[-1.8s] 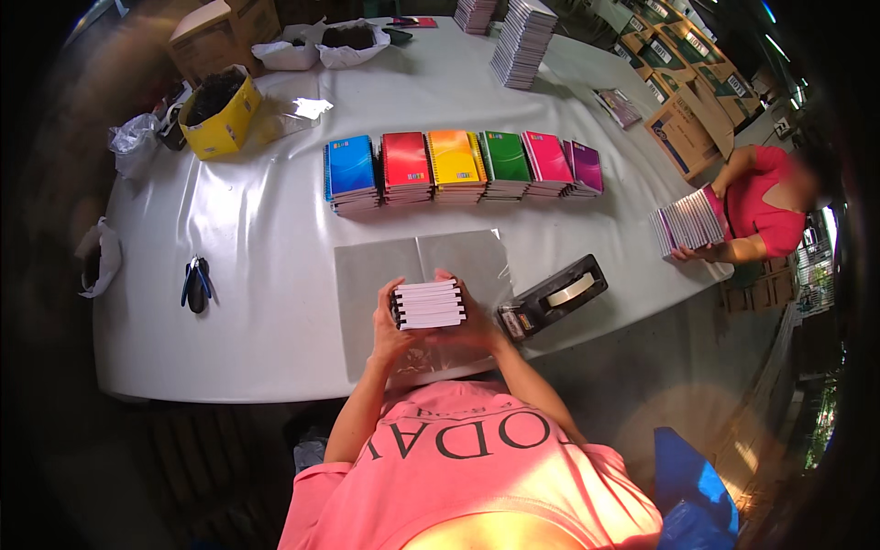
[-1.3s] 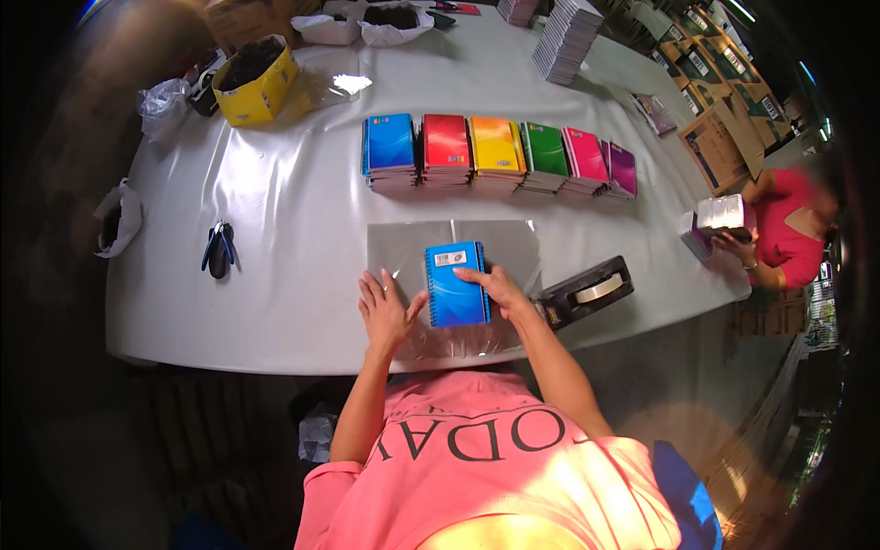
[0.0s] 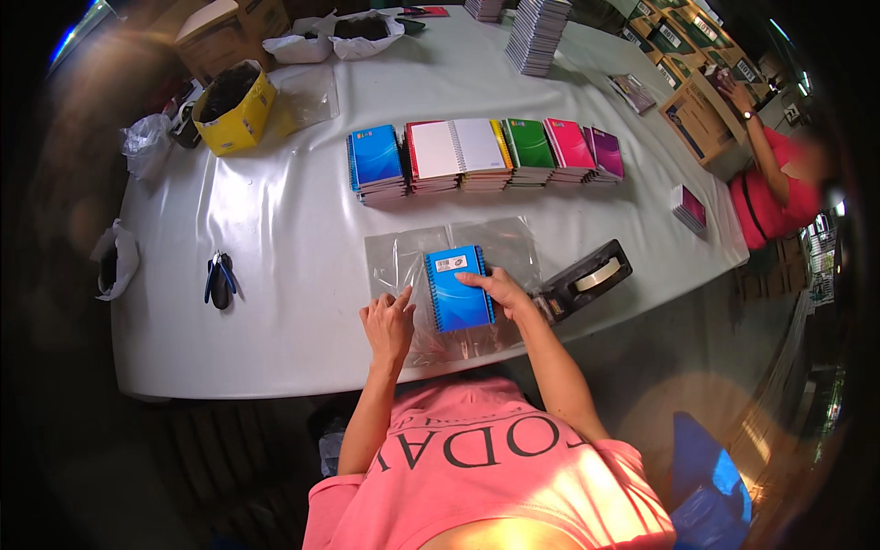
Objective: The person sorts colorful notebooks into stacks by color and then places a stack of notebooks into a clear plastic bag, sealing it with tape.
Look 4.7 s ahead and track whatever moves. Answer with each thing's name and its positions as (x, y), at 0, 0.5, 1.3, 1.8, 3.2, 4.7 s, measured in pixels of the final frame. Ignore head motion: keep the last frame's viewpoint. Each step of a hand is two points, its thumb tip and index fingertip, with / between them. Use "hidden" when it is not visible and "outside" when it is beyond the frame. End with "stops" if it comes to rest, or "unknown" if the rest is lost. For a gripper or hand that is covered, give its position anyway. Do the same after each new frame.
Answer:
stack of spiral notebooks with blue barcode cover: (458, 287) (461, 287) (449, 266) (453, 281) (456, 283) (450, 277)
left hand: (411, 310)/(407, 285) (415, 318)/(416, 284) (470, 321)/(446, 235) (405, 277)/(383, 235) (450, 311)/(452, 274) (443, 300)/(488, 267)
right hand: (460, 277)/(460, 278) (460, 277)/(462, 274) (452, 267)/(490, 241) (455, 281)/(487, 246) (500, 305)/(515, 301) (490, 288)/(514, 263)

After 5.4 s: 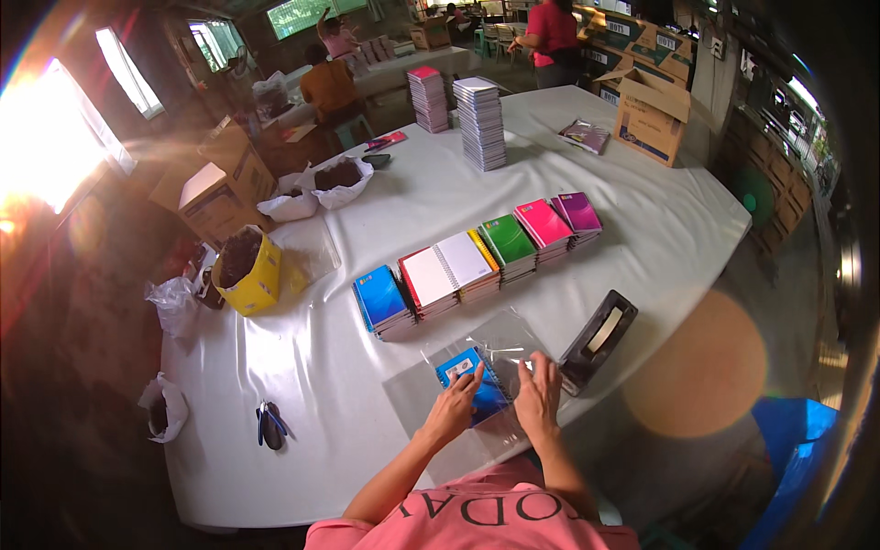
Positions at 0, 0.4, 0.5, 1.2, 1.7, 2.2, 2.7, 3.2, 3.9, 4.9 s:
clear plastic wrapping sheet: (488, 381) (487, 383) (485, 385) (487, 387) (485, 393) (480, 399) (476, 396) (481, 396) stops
black tape dispenser: (595, 342) (595, 342) (595, 342) (595, 342) (595, 342) (595, 342) (595, 342) (595, 342) (595, 342) (605, 360)
left hand: (472, 409)/(482, 364) (476, 409)/(488, 370) (477, 409)/(489, 373) (483, 409)/(488, 377) (482, 416)/(467, 370) (505, 413)/(479, 365) (483, 391)/(463, 368) (485, 395)/(483, 372) (480, 398)/(471, 364) (480, 397)/(469, 362)
right hand: (524, 377)/(521, 362) (482, 345)/(479, 330) (477, 350)/(474, 333) (494, 385)/(461, 378) (494, 387)/(486, 382) (490, 391)/(482, 387) (486, 393)/(444, 367) (490, 391)/(451, 365) (490, 396)/(466, 352) (603, 382)/(619, 372)

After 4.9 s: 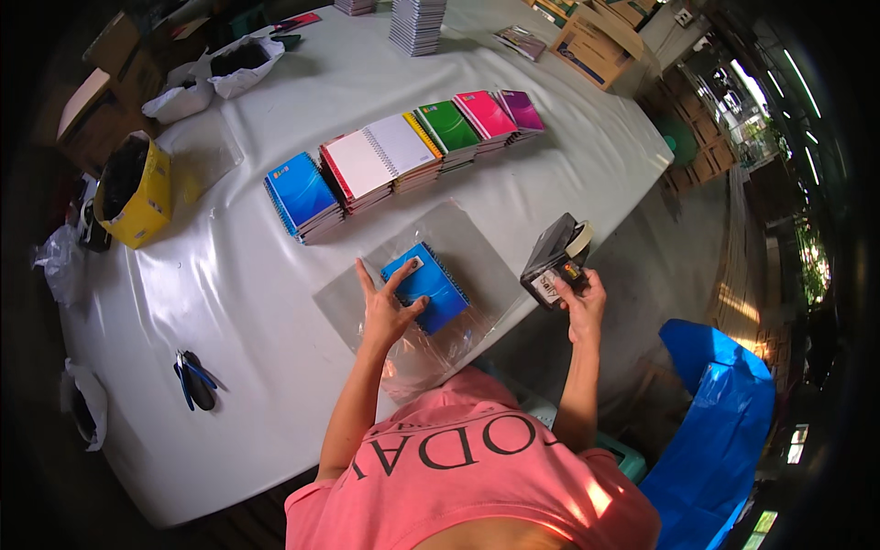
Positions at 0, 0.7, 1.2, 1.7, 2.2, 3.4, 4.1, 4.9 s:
left hand: (424, 301)/(409, 261) (431, 299)/(413, 262) (427, 304)/(408, 263) (428, 308)/(404, 256) (433, 306)/(395, 251) (463, 340)/(365, 287) (430, 327)/(345, 308) (414, 347)/(427, 297)
right hand: (554, 281)/(567, 273) (534, 278)/(525, 276) (526, 322)/(530, 322) (419, 292)/(413, 226) (433, 293)/(445, 239) (458, 331)/(446, 251) (439, 324)/(450, 251) (449, 305)/(428, 284)

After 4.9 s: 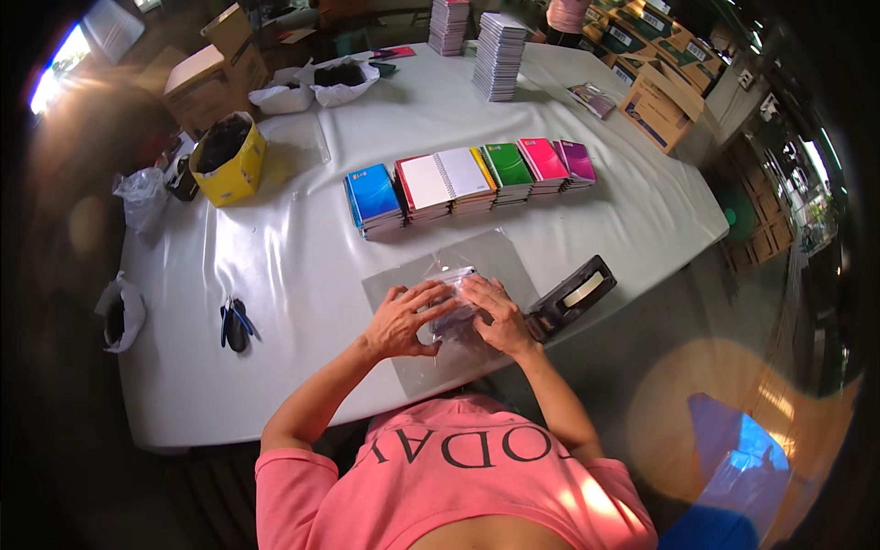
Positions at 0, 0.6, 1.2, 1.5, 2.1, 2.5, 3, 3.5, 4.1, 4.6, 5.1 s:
stack of spiral notebooks with blue barcode cover: (451, 302) (458, 304) (464, 299) (471, 313) (459, 302) stops
clear plastic wrapping sheet: (451, 302) (457, 307) (465, 304) (470, 317) (458, 306) stops
left hand: (436, 347)/(457, 302) (451, 350)/(462, 297) (434, 348)/(472, 303) (440, 352)/(477, 305) (417, 350)/(467, 310) (415, 346)/(462, 308) (436, 346)/(464, 304) (461, 306)/(450, 289) (462, 295)/(457, 282) (454, 278)/(434, 245) (447, 282)/(450, 275)
right hand: (477, 319)/(462, 292) (493, 324)/(480, 304) (583, 311)/(574, 312) (564, 333)/(563, 326) (481, 288)/(478, 227) (450, 285)/(438, 226) (498, 294)/(496, 235) (467, 301)/(466, 293) (473, 295)/(482, 251) (462, 289)/(454, 263) (460, 280)/(459, 269)

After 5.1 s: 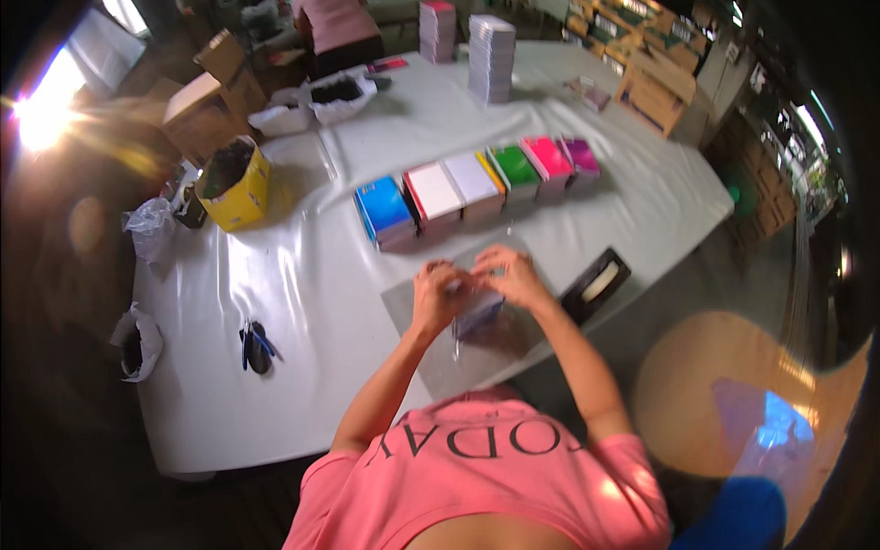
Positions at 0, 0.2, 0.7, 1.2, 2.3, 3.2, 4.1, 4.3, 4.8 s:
stack of spiral notebooks with blue barcode cover: (476, 302) (469, 309) (479, 300) (485, 297) (480, 297) (481, 305) (463, 312) stops
clear plastic wrapping sheet: (476, 305) (470, 313) (480, 305) (484, 303) (479, 300) (480, 310) (463, 313) (465, 312) (465, 323)
left hand: (465, 287)/(467, 279) (475, 304)/(452, 245) (475, 319)/(484, 310) (479, 321)/(486, 315) (480, 321)/(468, 281) (496, 317)/(495, 259) (469, 334)/(462, 321) (443, 332)/(423, 301) (446, 355)/(459, 311)
right hand: (477, 284)/(475, 273) (483, 288)/(481, 280) (569, 300)/(575, 294) (588, 298)/(579, 304) (485, 295)/(483, 317) (466, 335)/(471, 348) (482, 327)/(478, 306) (518, 314)/(526, 279) (486, 360)/(465, 324)

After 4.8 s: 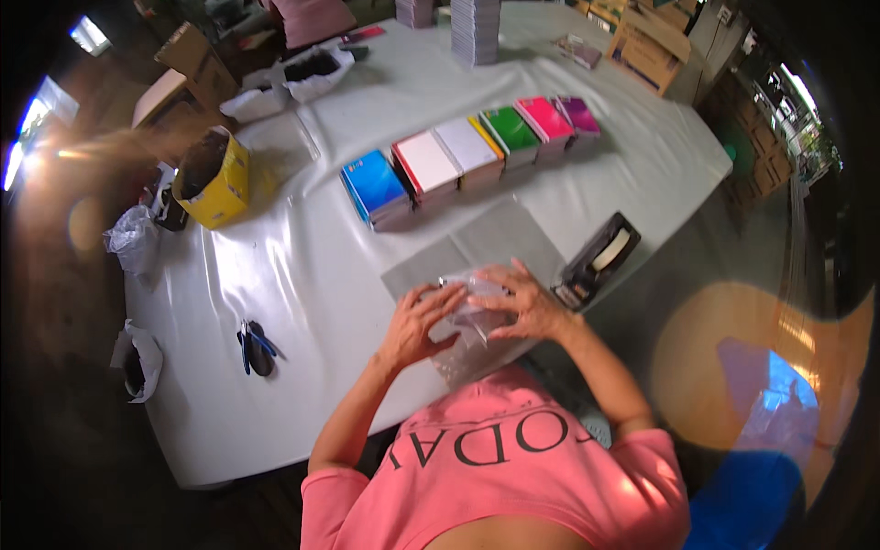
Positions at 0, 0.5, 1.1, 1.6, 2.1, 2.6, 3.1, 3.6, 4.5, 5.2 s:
left hand: (454, 337)/(464, 291) (440, 331)/(448, 285) (446, 331)/(422, 267) (441, 329)/(469, 295) (441, 339)/(452, 299) (442, 336)/(476, 301) (436, 328)/(480, 300) (433, 328)/(490, 301) (430, 341)/(493, 302) (465, 334)/(481, 300)
right hand: (497, 339)/(472, 304) (508, 338)/(458, 324) (517, 313)/(503, 284) (505, 333)/(473, 316) (528, 304)/(502, 295) (516, 329)/(474, 322) (485, 272)/(473, 260) (595, 284)/(604, 284) (525, 297)/(522, 273) (491, 302)/(481, 291)

